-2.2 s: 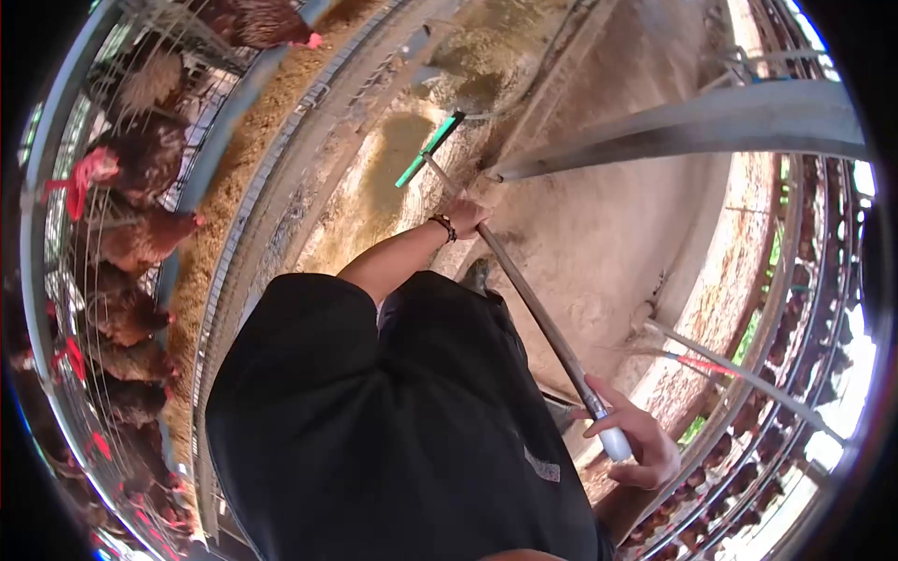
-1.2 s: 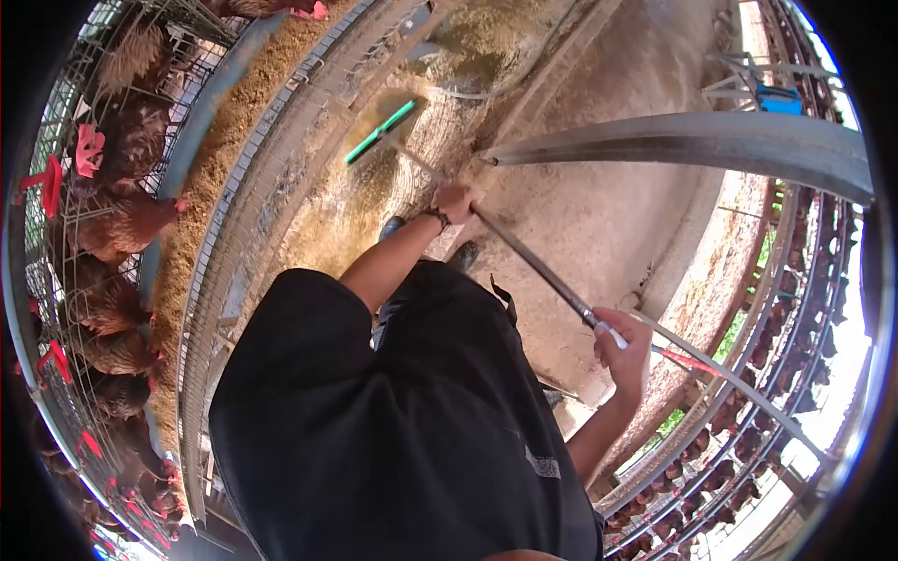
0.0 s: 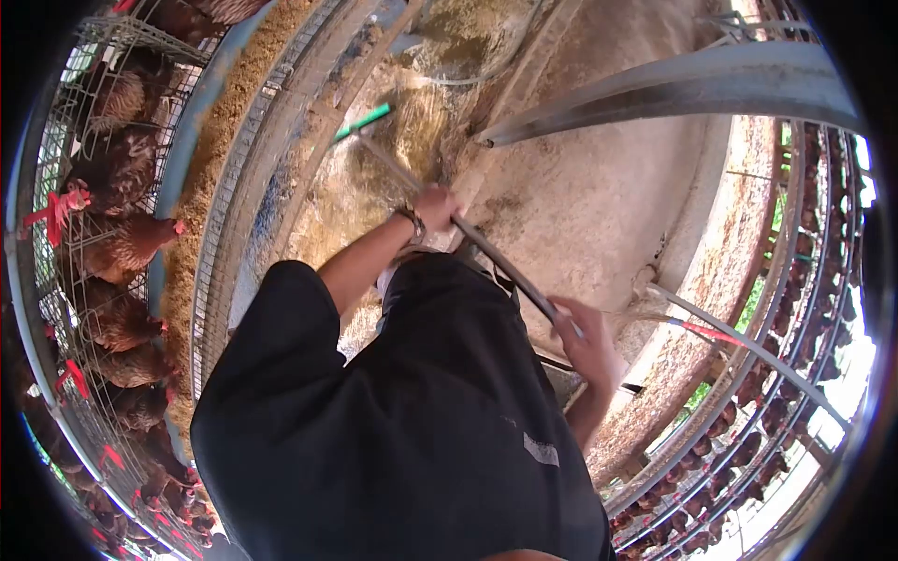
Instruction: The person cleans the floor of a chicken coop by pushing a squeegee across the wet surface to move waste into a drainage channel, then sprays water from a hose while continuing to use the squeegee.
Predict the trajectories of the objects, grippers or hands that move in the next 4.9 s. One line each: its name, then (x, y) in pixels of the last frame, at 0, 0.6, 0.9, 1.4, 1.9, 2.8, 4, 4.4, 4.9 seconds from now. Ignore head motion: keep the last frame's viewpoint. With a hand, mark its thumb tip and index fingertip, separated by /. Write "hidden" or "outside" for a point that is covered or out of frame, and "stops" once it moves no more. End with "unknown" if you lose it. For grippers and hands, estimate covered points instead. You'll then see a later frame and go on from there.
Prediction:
long-handled green squeegee: (463, 226) (436, 201) (446, 223) (435, 208) (422, 197) (429, 163) (406, 182) (425, 216) (435, 234)
left hand: (450, 221)/(450, 214) (428, 203)/(447, 175) (438, 224)/(455, 196) (417, 197)/(415, 187) (410, 187)/(410, 164) (419, 149)/(414, 143) (407, 175)/(395, 146) (416, 207)/(412, 180) (401, 211)/(401, 199)
right hand: (559, 316)/(553, 299) (504, 290)/(502, 273) (515, 336)/(510, 320) (537, 346)/(528, 342) (483, 326)/(486, 303) (496, 258)/(496, 248) (463, 255)/(466, 246) (484, 295)/(489, 292) (564, 355)/(568, 349)

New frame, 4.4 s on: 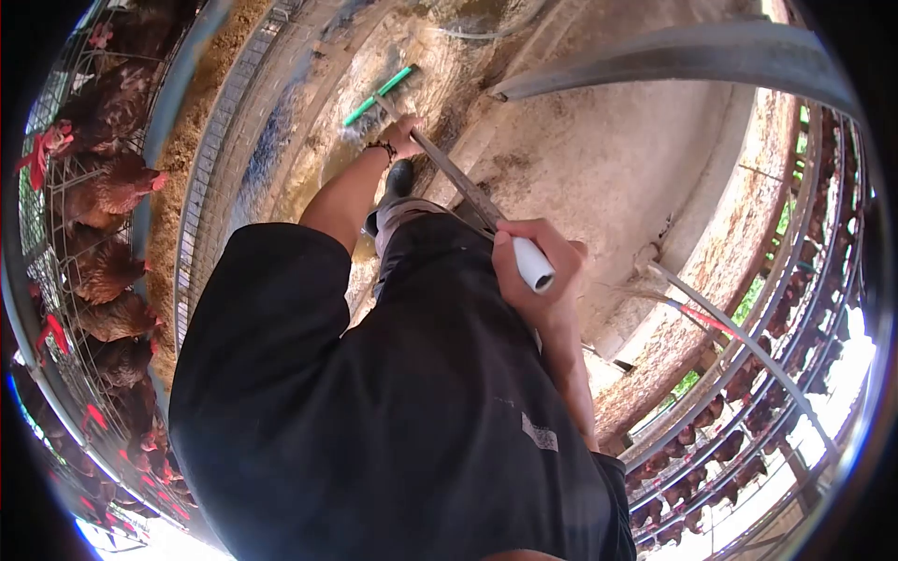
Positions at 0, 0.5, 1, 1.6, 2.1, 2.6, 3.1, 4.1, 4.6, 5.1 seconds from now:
long-handled green squeegee: (435, 154) (446, 171) (435, 154) (440, 142) (444, 163) (445, 139) (469, 181) (477, 177) (458, 160) (393, 161)
left hand: (423, 151)/(420, 123) (407, 152)/(408, 140) (420, 143)/(418, 115) (421, 119)/(416, 108) (437, 141)/(431, 142) (444, 119)/(428, 120) (466, 161)/(448, 162) (458, 165)/(455, 158) (453, 152)/(450, 143) (393, 146)/(387, 144)
right hand: (502, 235)/(508, 231) (600, 308)/(604, 302) (502, 242)/(509, 232) (533, 246)/(540, 231) (508, 253)/(514, 245) (513, 231)/(520, 223) (549, 287)/(556, 270) (590, 303)/(602, 288) (533, 253)/(540, 249) (472, 237)/(480, 227)

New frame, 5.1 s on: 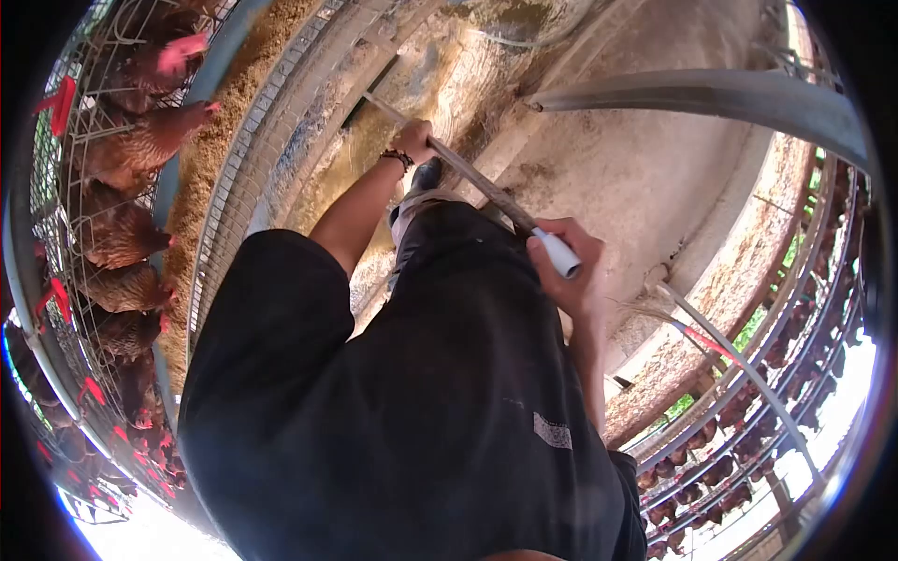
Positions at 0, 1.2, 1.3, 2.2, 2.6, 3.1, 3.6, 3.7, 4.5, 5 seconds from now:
long-handled green squeegee: (449, 157) (551, 174) (526, 182) (554, 141) (428, 179) (458, 101) (478, 86) (451, 91) (380, 161) (461, 79)
left hand: (439, 142)/(433, 139) (514, 160)/(508, 158) (487, 172)/(480, 169) (536, 134)/(524, 130) (434, 183)/(424, 186) (470, 104)/(459, 106) (490, 92)/(475, 87) (463, 98)/(449, 93) (394, 166)/(387, 169) (483, 82)/(474, 88)
right hand: (539, 241)/(546, 232) (656, 220)/(658, 222) (639, 212)/(640, 214) (671, 174)/(674, 166) (500, 150)/(502, 140) (638, 51)/(636, 36) (581, 45)/(593, 38) (538, 39)/(551, 31) (475, 73)/(488, 67) (572, 19)/(589, 16)

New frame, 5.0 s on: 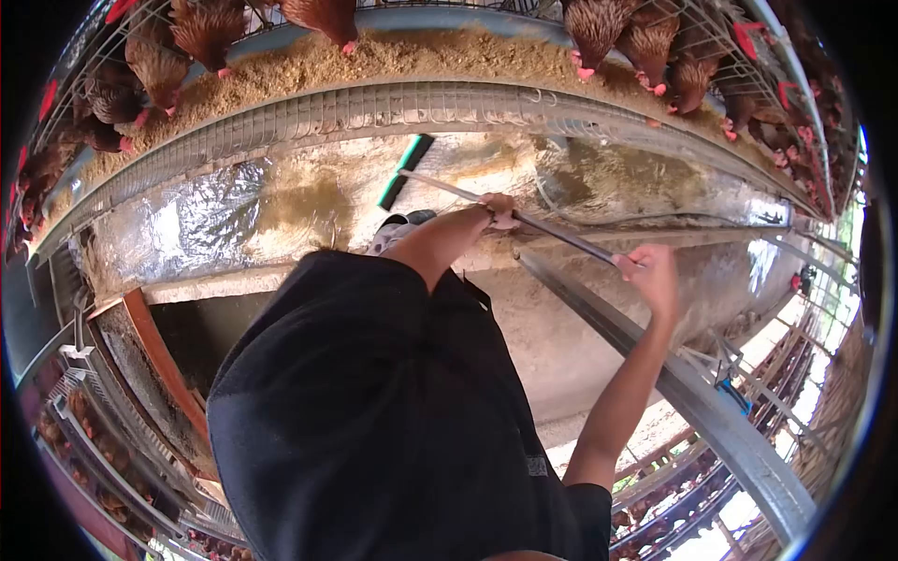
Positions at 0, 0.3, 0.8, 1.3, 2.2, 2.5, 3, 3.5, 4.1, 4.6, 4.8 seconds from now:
long-handled green squeegee: (515, 215) (432, 208) (336, 273) (465, 339) (456, 316) (379, 308) (286, 339) (398, 346) (375, 313) (294, 390) (276, 406)
left hand: (518, 222)/(508, 218) (433, 216)/(424, 205) (350, 277)/(332, 264) (410, 392)/(402, 383) (375, 397)/(374, 395) (404, 430)/(403, 428) (381, 413)/(375, 416) (405, 430)/(403, 430) (417, 423)/(414, 425) (308, 392)/(307, 381) (290, 406)/(290, 398)
right hand: (617, 260)/(627, 267) (517, 229)/(530, 232) (409, 290)/(418, 283) (554, 384)/(557, 390) (557, 357)/(562, 361) (489, 325)/(498, 325) (379, 352)/(390, 354) (522, 406)/(536, 405) (484, 337)/(495, 327) (339, 419)/(337, 412) (327, 438)/(327, 422)

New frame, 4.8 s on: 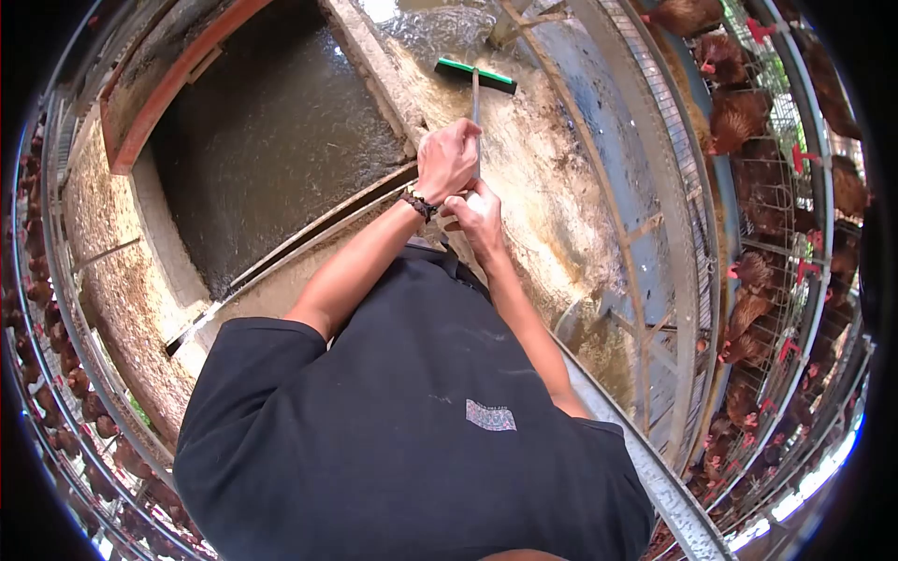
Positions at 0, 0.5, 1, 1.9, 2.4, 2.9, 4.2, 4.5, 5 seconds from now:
long-handled green squeegee: (476, 115) (470, 115) (455, 108) (449, 100) (497, 180) (510, 216) (491, 86) (546, 138) (582, 186)
left hand: (471, 136)/(474, 134) (458, 125)/(463, 121) (436, 124)/(446, 127) (438, 116)/(439, 111) (314, 221)/(318, 225) (345, 212)/(350, 214) (462, 114)/(467, 111) (561, 125)/(563, 128) (613, 134)/(613, 138)
right hand: (446, 196)/(455, 191) (429, 195)/(443, 179) (416, 190)/(434, 176) (448, 190)/(455, 175) (507, 306)/(514, 324) (530, 342)/(539, 354) (507, 103)/(495, 123) (560, 134)/(558, 139) (580, 207)/(575, 210)

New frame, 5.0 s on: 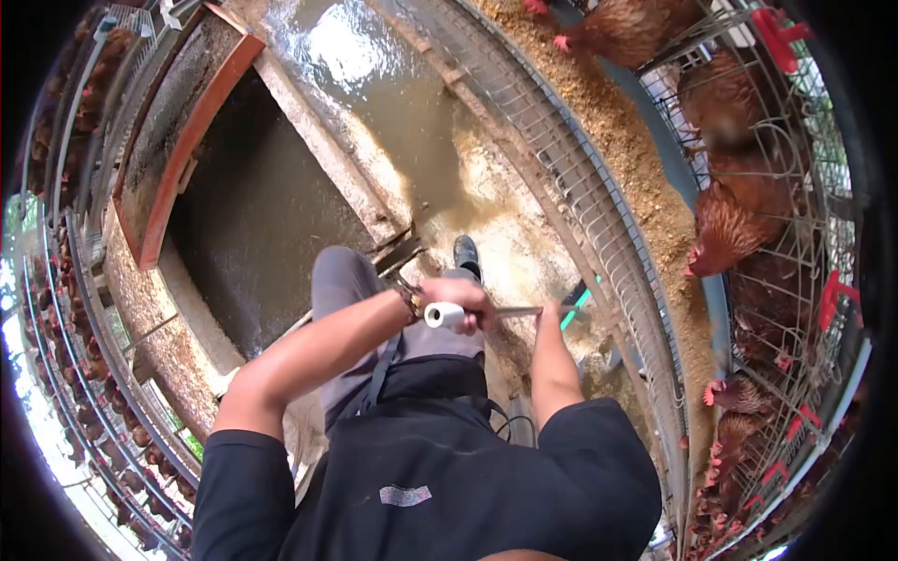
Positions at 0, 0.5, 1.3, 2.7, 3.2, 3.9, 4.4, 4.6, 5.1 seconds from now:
long-handled green squeegee: (516, 311) (396, 217) (227, 84) outside outside outside outside outside (267, 9)
left hand: (489, 315)/(488, 321) (308, 210)/(337, 209) (160, 124)/(182, 117) outside outside outside outside outside outside
right hand: (549, 296)/(544, 300) (447, 205)/(445, 208) (261, 67)/(261, 69) outside outside (295, 7)/(301, 5) (263, 8)/(270, 3) (266, 4)/(274, 2) (283, 22)/(291, 17)

